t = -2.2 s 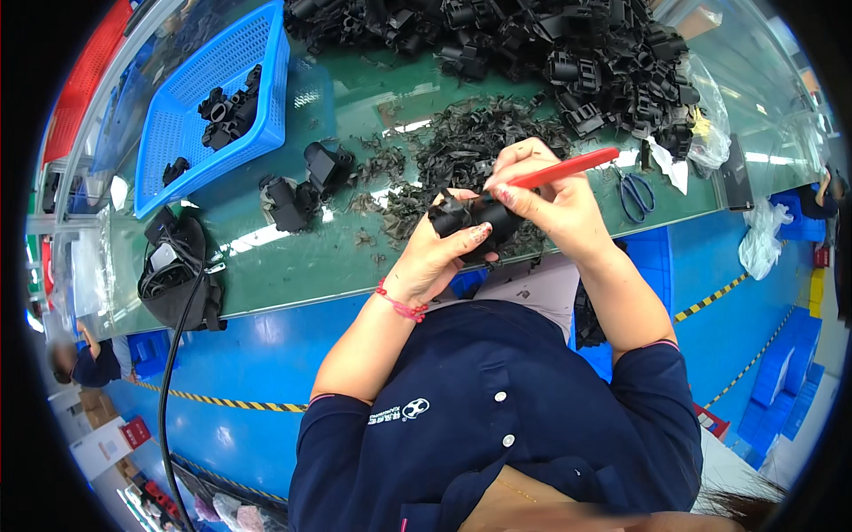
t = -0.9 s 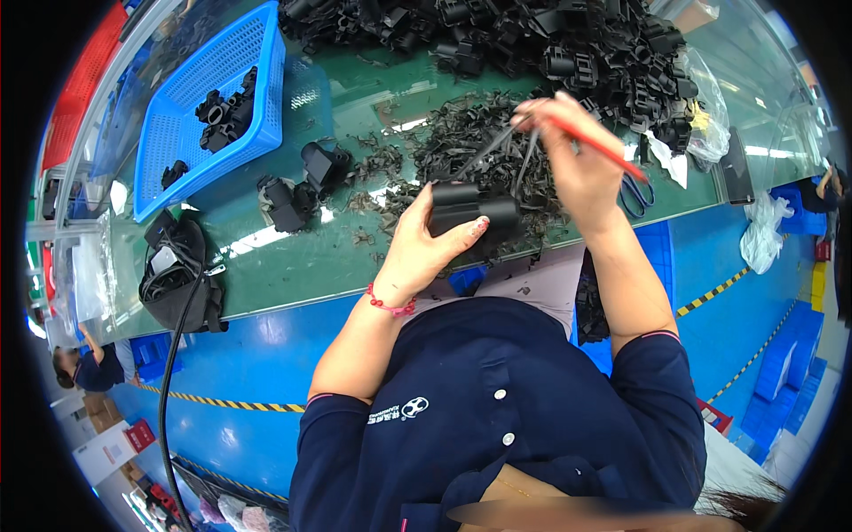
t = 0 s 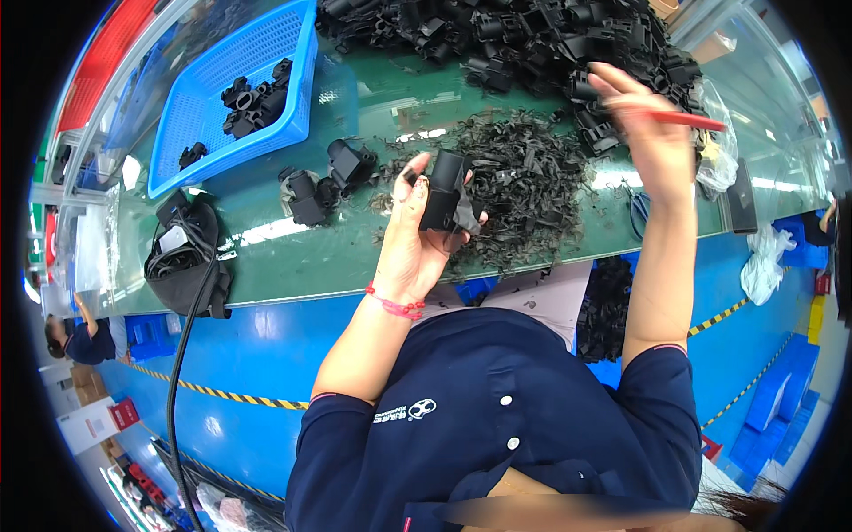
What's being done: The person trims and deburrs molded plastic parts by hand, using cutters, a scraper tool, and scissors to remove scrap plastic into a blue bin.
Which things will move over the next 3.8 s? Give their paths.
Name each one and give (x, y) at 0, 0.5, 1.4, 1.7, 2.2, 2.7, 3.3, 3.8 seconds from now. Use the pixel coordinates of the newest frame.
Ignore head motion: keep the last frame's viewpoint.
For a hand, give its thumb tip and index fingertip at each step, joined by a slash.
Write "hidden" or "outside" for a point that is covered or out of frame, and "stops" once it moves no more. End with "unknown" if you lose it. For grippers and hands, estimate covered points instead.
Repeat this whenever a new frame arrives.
black molded plastic part: (445, 194) (475, 226) (469, 206) (473, 210) (493, 213) (459, 203) (471, 206) (472, 209)
red scraper knife: (676, 118) (571, 174) (578, 173) (577, 180) (608, 161) (692, 114) (568, 170) (558, 217)
left hand: (413, 178)/(430, 162) (433, 184)/(494, 201) (490, 228)/(452, 177) (492, 233)/(455, 179) (473, 219)/(471, 182) (468, 216)/(463, 171) (463, 213)/(457, 172) (487, 229)/(474, 182)
right hand: (623, 107)/(610, 96) (514, 202)/(502, 193) (524, 195)/(512, 187) (523, 197)/(511, 189) (551, 158)/(533, 152) (681, 93)/(672, 81) (510, 194)/(498, 183) (504, 203)/(499, 196)

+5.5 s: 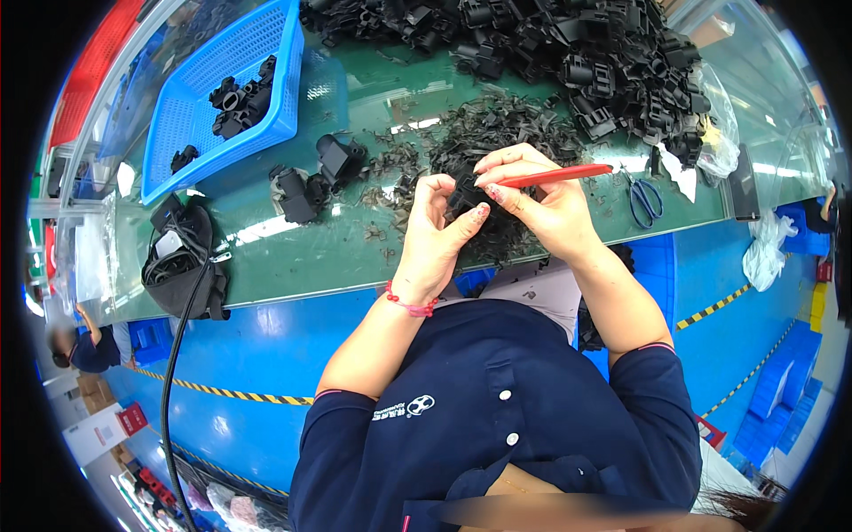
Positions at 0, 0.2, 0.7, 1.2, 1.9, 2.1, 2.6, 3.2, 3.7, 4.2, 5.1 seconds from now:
red scraper knife: (549, 176) (542, 219) (637, 135) (559, 161) (557, 199) (632, 134) (549, 162) (568, 153) (542, 184) (587, 146) (553, 159)
left hand: (482, 211)/(454, 183) (501, 217)/(470, 188) (477, 201)/(452, 181) (474, 200)/(454, 178) (480, 199)/(466, 182) (476, 211)/(456, 191) (482, 210)/(452, 185) (474, 205)/(448, 186) (481, 217)/(443, 183) (483, 211)/(456, 156) (456, 204)/(443, 165)
right hand: (491, 195)/(483, 182) (492, 197)/(485, 186) (580, 111)/(574, 100) (502, 185)/(496, 175) (506, 174)/(502, 163) (581, 106)/(572, 95) (494, 181)/(485, 174) (513, 172)/(510, 165) (495, 200)/(495, 193) (556, 147)/(540, 140) (497, 183)/(487, 172)

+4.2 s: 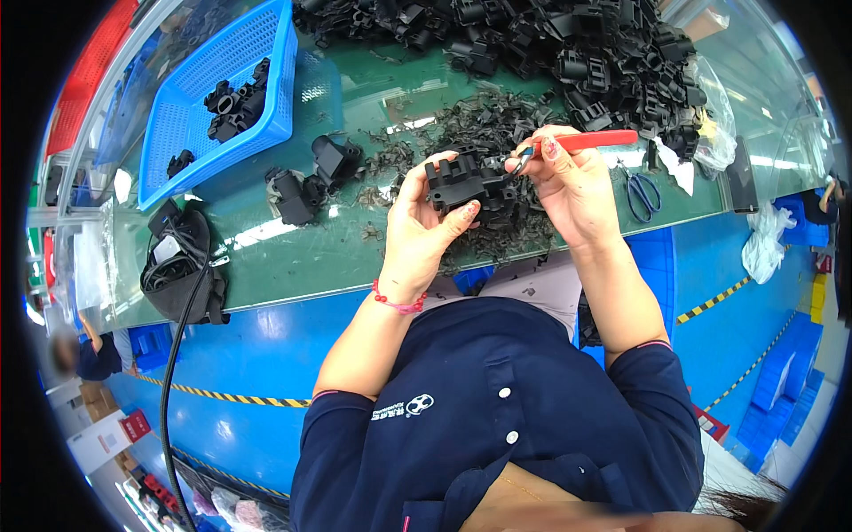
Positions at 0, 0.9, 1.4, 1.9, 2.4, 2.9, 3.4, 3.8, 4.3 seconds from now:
black molded plastic part: (461, 184) (448, 187) (454, 190) (423, 183) (430, 183) (437, 196) (421, 183) (454, 190) (456, 193)
red scraper knife: (583, 141) (549, 155) (606, 128) (689, 119) (552, 156) (538, 186) (596, 135) (570, 167) (546, 172)
left hand: (479, 209)/(451, 155) (452, 203)/(438, 164) (455, 208)/(445, 170) (436, 201)/(412, 162) (450, 211)/(416, 169) (451, 211)/(430, 180) (439, 202)/(405, 162) (475, 213)/(441, 166) (482, 218)/(455, 165)
right hand: (551, 143)/(535, 136) (492, 180)/(482, 169) (555, 121)/(535, 116) (680, 109)/(670, 95) (505, 178)/(488, 175) (486, 197)/(482, 185) (550, 128)/(543, 115) (512, 178)/(499, 162) (496, 193)/(487, 180)

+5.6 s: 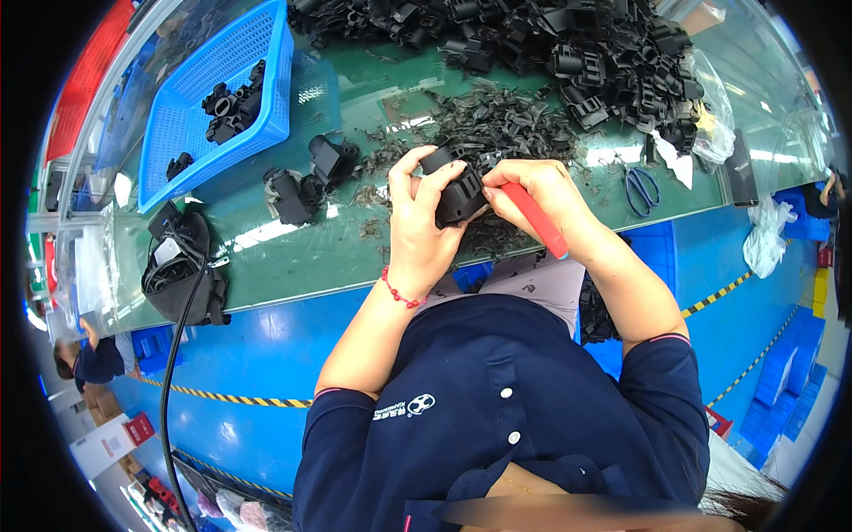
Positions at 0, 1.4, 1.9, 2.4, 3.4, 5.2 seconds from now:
black molded plastic part: (455, 189) (470, 193) (471, 188) (474, 192) (471, 182) (474, 228)
red scraper knife: (532, 217) (531, 222) (533, 216) (584, 177) (559, 218) (599, 185)
left hand: (475, 205)/(460, 160) (494, 218)/(467, 164) (491, 211)/(466, 161) (465, 197)/(461, 166) (461, 198)/(458, 174) (441, 204)/(484, 190)
right hand: (486, 198)/(486, 187) (500, 180)/(502, 170) (508, 170)/(507, 162) (528, 137)/(532, 134) (504, 197)/(501, 169) (608, 157)/(598, 146)

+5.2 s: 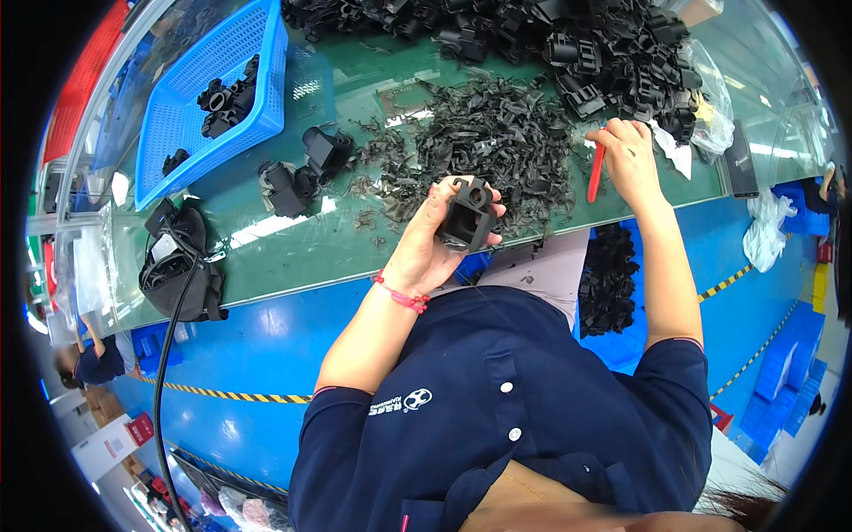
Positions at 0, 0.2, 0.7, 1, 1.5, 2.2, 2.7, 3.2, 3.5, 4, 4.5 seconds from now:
black molded plastic part: (469, 215) (472, 220) (461, 214) (471, 196) (464, 194) (475, 200) (470, 195) (473, 199) (474, 198) stops
red scraper knife: (596, 170) (607, 167) (582, 136) stops
blue-handled scissors: hidden hidden (632, 174) (641, 164) (541, 193) (540, 199) (541, 194) (539, 201) (542, 195) (540, 201) (541, 192)
left hand: (434, 191)/(480, 178) (460, 196)/(487, 174) (437, 199)/(464, 169) (494, 228)/(469, 149) (483, 229)/(465, 143) (491, 234)/(483, 148) (486, 228)/(475, 143) (488, 234)/(482, 148) stops
right hand: (607, 147)/(596, 136) (616, 146)/(602, 125) (637, 186)/(645, 167) (644, 176)/(644, 149) (559, 214)/(549, 175) (557, 216)/(547, 184) (559, 214)/(552, 179) (558, 217)/(550, 185) (556, 214)/(550, 184) (560, 216)/(551, 186) (554, 208)/(550, 178)

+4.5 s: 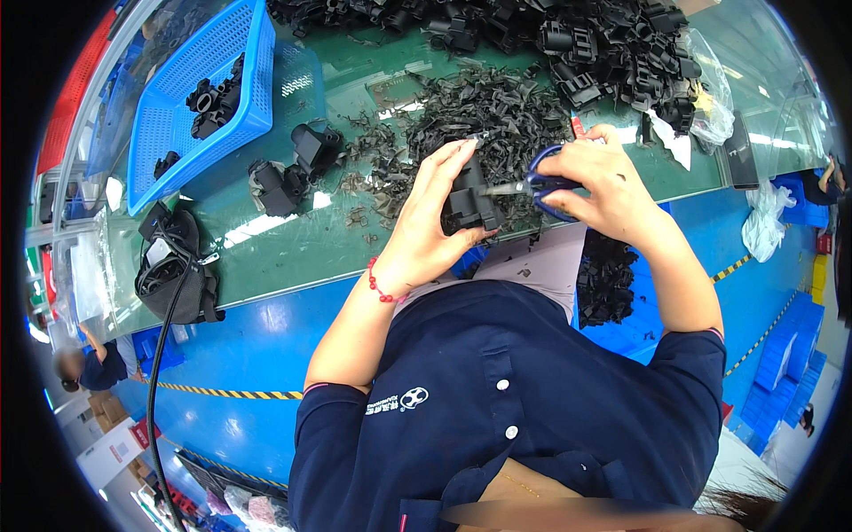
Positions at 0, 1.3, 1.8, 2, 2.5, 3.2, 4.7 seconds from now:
black molded plastic part: (471, 198) (475, 196) (475, 218) (472, 223) (478, 220) (488, 226) (486, 215)
blue-handled scissors: (535, 186) (613, 157) stops
left hand: (484, 231)/(478, 143) (485, 200)/(457, 158) (457, 199)/(455, 197) (457, 196)/(459, 197) (464, 191)/(461, 202) (489, 206)/(471, 211) (480, 194)/(470, 200)
right hand: (549, 202)/(545, 172) (545, 195)/(550, 151) (487, 245)/(478, 192) (494, 228)/(491, 212) (500, 213)/(499, 208) (491, 221)/(491, 216) (505, 215)/(500, 207)

